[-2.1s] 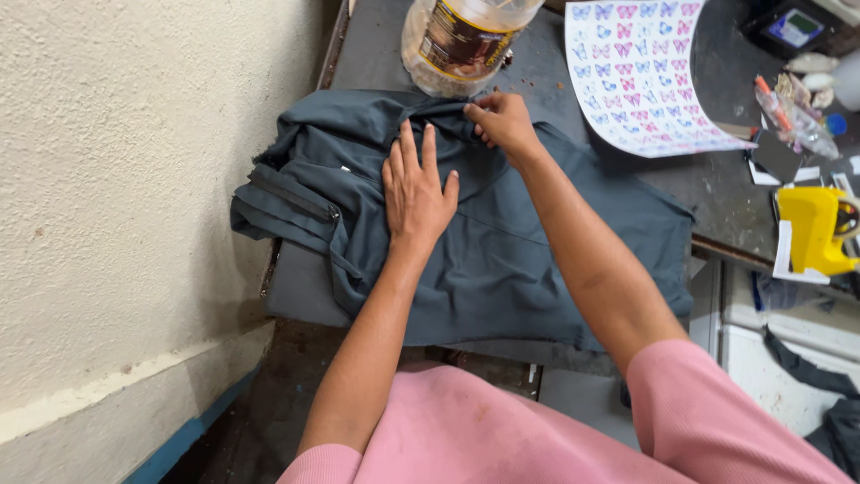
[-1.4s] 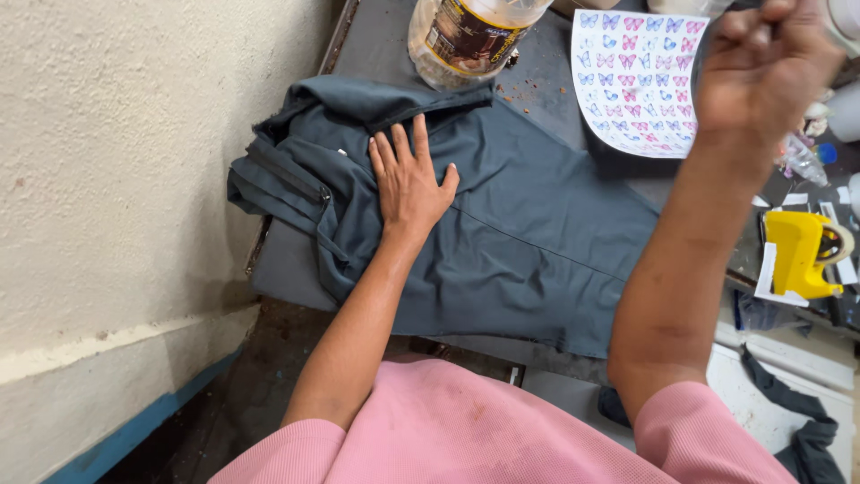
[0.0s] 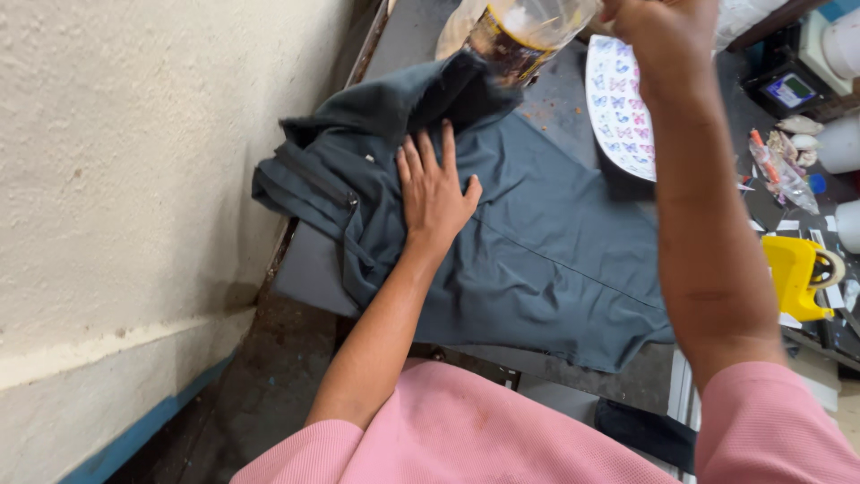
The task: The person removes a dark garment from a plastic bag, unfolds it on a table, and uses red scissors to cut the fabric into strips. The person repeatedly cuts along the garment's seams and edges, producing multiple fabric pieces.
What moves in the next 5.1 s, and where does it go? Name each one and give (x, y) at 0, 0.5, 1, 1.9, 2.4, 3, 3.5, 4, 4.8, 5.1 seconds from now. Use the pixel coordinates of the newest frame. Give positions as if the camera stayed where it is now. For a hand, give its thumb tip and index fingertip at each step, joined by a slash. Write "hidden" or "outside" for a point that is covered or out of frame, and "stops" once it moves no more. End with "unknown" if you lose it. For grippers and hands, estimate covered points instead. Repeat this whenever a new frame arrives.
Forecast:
dark grey-blue garment: (470, 229) (495, 234) (465, 231) (510, 239) (558, 250) (510, 242) (526, 248) (516, 244) (508, 239) (504, 241)
red-handled scissors: hidden hidden hidden hidden hidden hidden hidden hidden (508, 327) (530, 353)
left hand: (473, 177)/(442, 121) (467, 175)/(435, 120) (448, 174)/(420, 126) (538, 273)/(533, 229) (537, 271)/(534, 229) (534, 272)/(532, 227) (558, 284)/(555, 244) (577, 266)/(570, 258) (597, 268)/(589, 258) (547, 310)/(540, 295)
right hand: outside outside (718, 409)/(725, 393) (683, 249)/(683, 243) (796, 303)/(798, 304) unknown

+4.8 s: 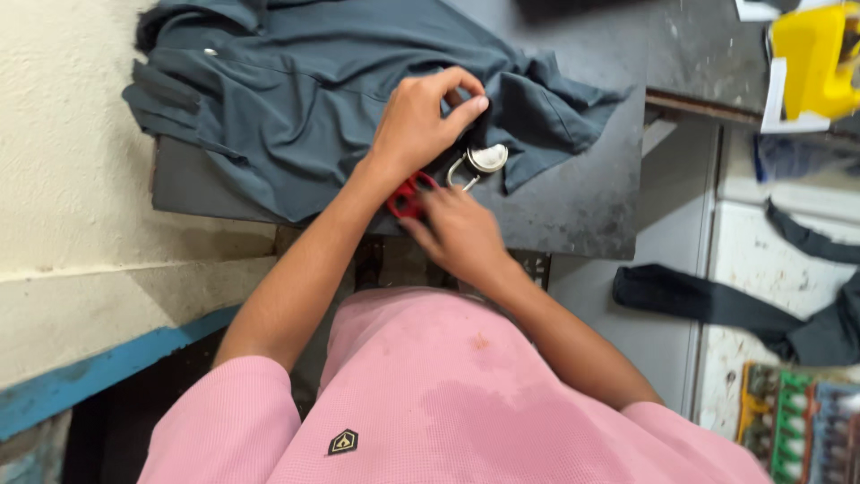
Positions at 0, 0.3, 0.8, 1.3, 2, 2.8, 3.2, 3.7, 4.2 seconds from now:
dark grey-blue garment: (356, 94) (372, 103) (383, 98) (397, 104) (410, 109) (431, 116) (410, 114) (426, 134) (424, 147)
red-handled scissors: (410, 196) (457, 222) (561, 269) (534, 158) (631, 201) (645, 255) (608, 217) (628, 245) (542, 321)
silver padlock: (481, 163) (481, 163) (481, 163) (481, 163) (523, 242) (485, 78) outside stops
left hand: (481, 104)/(474, 95) (458, 170)/(449, 158) (450, 182)/(442, 153) (472, 194)/(476, 177) (525, 270)/(540, 211) unknown
right hand: (410, 225)/(421, 197) (479, 243)/(480, 216) (576, 301)/(570, 261) (502, 182)/(536, 162) (631, 216)/(650, 204) (614, 257)/(641, 250) (607, 228)/(624, 212) (621, 260)/(635, 237) (531, 347)/(527, 320)

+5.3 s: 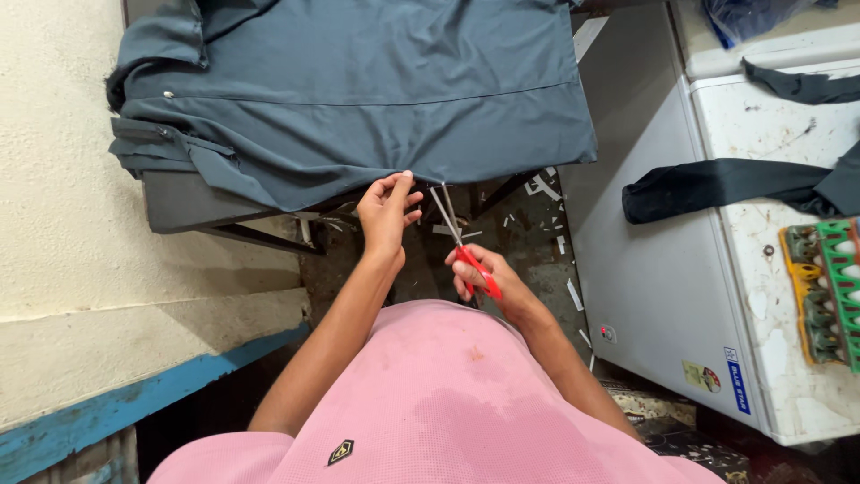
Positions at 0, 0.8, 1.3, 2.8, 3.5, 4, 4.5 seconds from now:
dark grey-blue garment: (356, 97) (363, 95) (349, 101) (347, 116) (349, 120) (348, 121) (342, 120)
red-handled scissors: (461, 249) (440, 229) (434, 221) (427, 211) (421, 206) (419, 199) (414, 185)
left hand: (405, 176)/(407, 179) (419, 195)/(421, 204) (425, 195)/(427, 205) (418, 233)/(413, 240) (412, 250)/(415, 249) (409, 255)/(404, 262) (404, 259)/(399, 265)
right hand: (456, 262)/(451, 264) (433, 241)/(429, 247) (421, 229)/(420, 236) (421, 216)/(421, 237) (415, 212)/(417, 231) (412, 207)/(415, 224) (409, 195)/(414, 213)

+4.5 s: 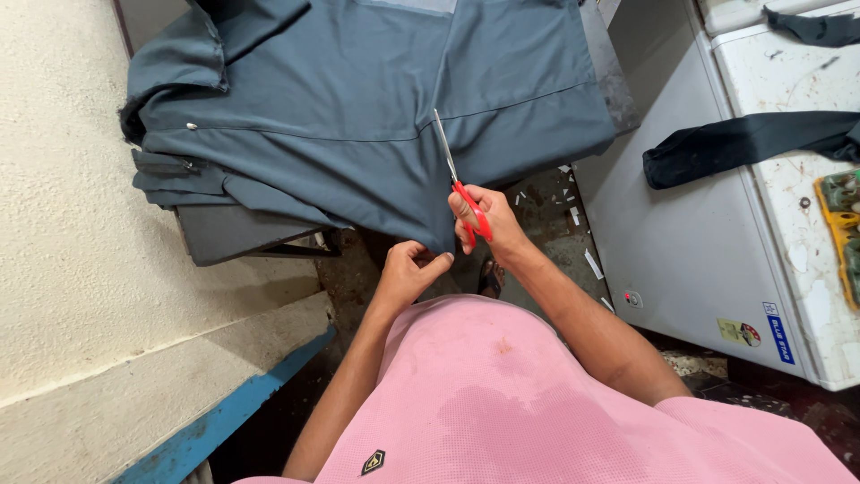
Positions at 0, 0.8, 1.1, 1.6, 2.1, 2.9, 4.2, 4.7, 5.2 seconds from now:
dark grey-blue garment: (370, 124) (346, 110) (342, 112) (347, 115) (346, 120) (333, 128) (327, 128) (322, 124) (322, 120)
red-handled scissors: (456, 183) (466, 170) (464, 173) (456, 167) (454, 174) (427, 185) (422, 147) (416, 93) (403, 6)
left hand: (449, 257)/(443, 264) (436, 135)/(483, 152) (411, 146)/(475, 151) (422, 153)/(476, 161) (436, 152)/(458, 160) (435, 197)/(419, 182) (451, 228)/(434, 207) (450, 233)/(428, 213) (447, 231)/(425, 213)
right hand: (454, 194)/(456, 212) (475, 183)/(456, 198) (472, 184)/(455, 201) (467, 187)/(452, 202) (457, 191)/(450, 211) (456, 187)/(446, 219) (443, 159)/(443, 187) (440, 105)/(438, 142) (431, 33)/(434, 81)

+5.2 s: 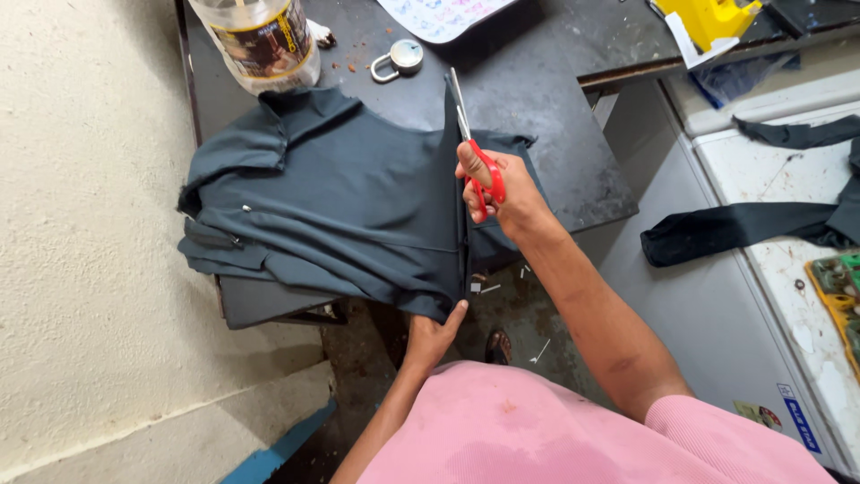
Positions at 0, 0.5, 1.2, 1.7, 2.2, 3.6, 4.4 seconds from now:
dark grey-blue garment: (356, 202) (349, 202) (325, 217) (329, 206) (306, 208) (391, 191) (416, 201)
red-handled scissors: (469, 140) (465, 99) (532, 163) (552, 181) (552, 181) (552, 181) (590, 189)
small dark grey-blue fabric piece: (500, 202) (500, 202) (500, 202) (493, 247) hidden (514, 75) (514, 75)
left hand: (466, 305)/(444, 288) (464, 312)/(452, 301) (462, 301)/(462, 305) (426, 280)/(423, 283) (317, 293)/(305, 273) (425, 267)/(408, 246) (357, 305)/(355, 296)
right hand: (466, 143)/(464, 177) (480, 92)/(468, 128) (539, 191)/(559, 158) (483, 250)/(475, 221) unknown

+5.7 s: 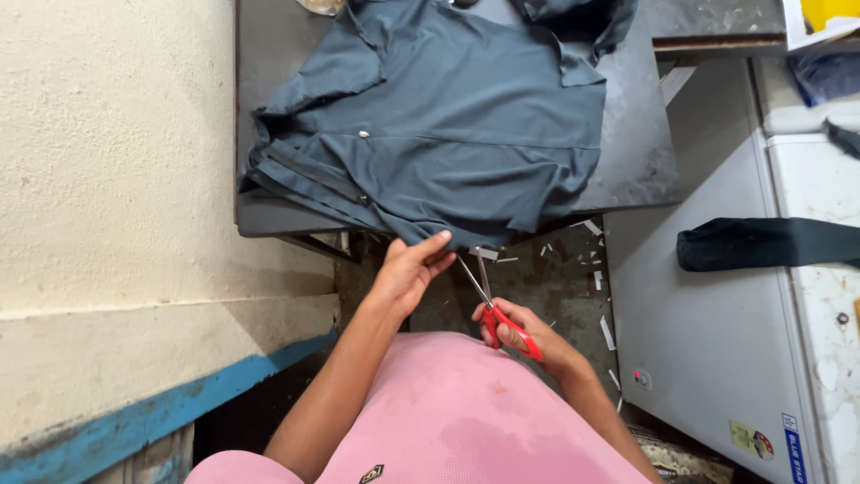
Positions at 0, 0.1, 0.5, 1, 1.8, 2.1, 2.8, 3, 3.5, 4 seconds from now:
dark grey-blue garment: (430, 134) (428, 138) (419, 144) (422, 137) (420, 145) (417, 148) (416, 149) (418, 141) (412, 136) (424, 136)
red-handled scissors: (490, 308) (462, 298) (420, 294) (422, 293) (420, 290) (422, 286) (423, 286) (420, 291) (640, 165) (617, 161)
left hand: (442, 234)/(440, 231) (444, 241)/(443, 236) (444, 257)/(446, 256) (429, 255)/(431, 265) (428, 261)/(430, 272) (435, 276)/(435, 290) (432, 286)/(434, 296) (423, 279)/(422, 289) (386, 221)/(374, 210) (386, 244)/(393, 226)
right hand: (500, 329)/(476, 321) (487, 316)/(459, 312) (451, 315)/(442, 309) (435, 304)/(429, 304) (427, 309)/(427, 307) (434, 300)/(427, 302) (433, 298)/(431, 303) (432, 308)/(427, 308) (614, 187)/(647, 174) (499, 215)/(517, 217)

